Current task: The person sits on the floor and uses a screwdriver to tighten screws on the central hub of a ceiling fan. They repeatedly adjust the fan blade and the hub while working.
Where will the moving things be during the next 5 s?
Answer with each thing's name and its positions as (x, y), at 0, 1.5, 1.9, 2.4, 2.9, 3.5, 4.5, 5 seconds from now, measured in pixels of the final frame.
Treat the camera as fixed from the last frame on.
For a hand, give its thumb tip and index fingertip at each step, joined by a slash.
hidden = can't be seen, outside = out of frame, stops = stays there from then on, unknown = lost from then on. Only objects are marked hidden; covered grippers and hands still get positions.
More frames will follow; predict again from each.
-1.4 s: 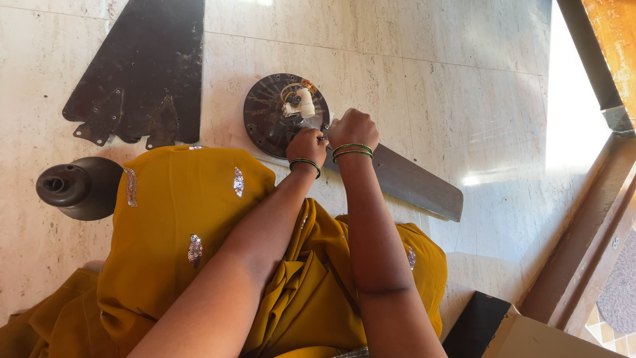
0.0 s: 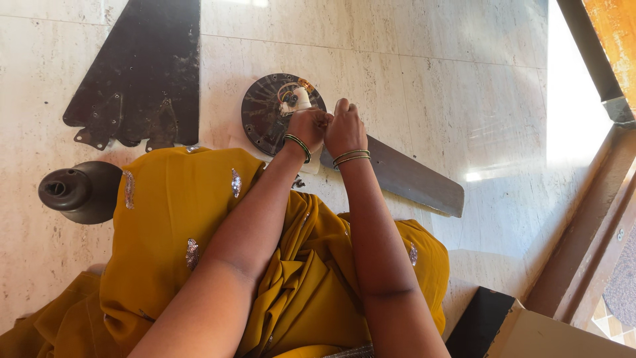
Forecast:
right hand: (332, 117)/(341, 110) (340, 122)/(338, 115) (334, 118)/(342, 110) (340, 124)/(338, 113) (327, 122)/(339, 117) (333, 119)/(337, 114) (342, 127)/(341, 118) (330, 117)/(342, 117)

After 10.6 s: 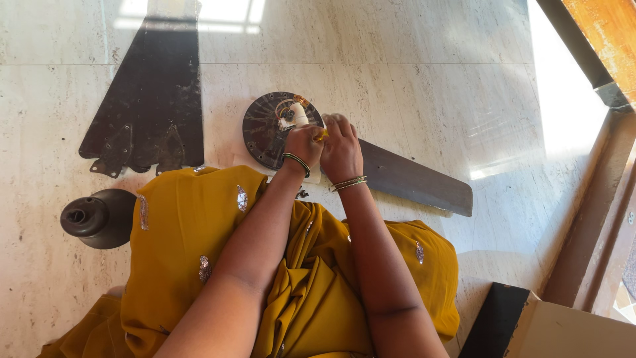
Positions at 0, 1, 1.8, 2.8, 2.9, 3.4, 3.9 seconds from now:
yellow-handled screwdriver: (321, 136) (321, 140) (326, 140) (329, 139) (329, 139) (326, 138) (335, 144)
right hand: (328, 138)/(327, 120) (329, 136)/(328, 130) (334, 139)/(330, 130) (332, 141)/(333, 128) (332, 139)/(334, 128) (326, 135)/(331, 128) (336, 135)/(349, 146)

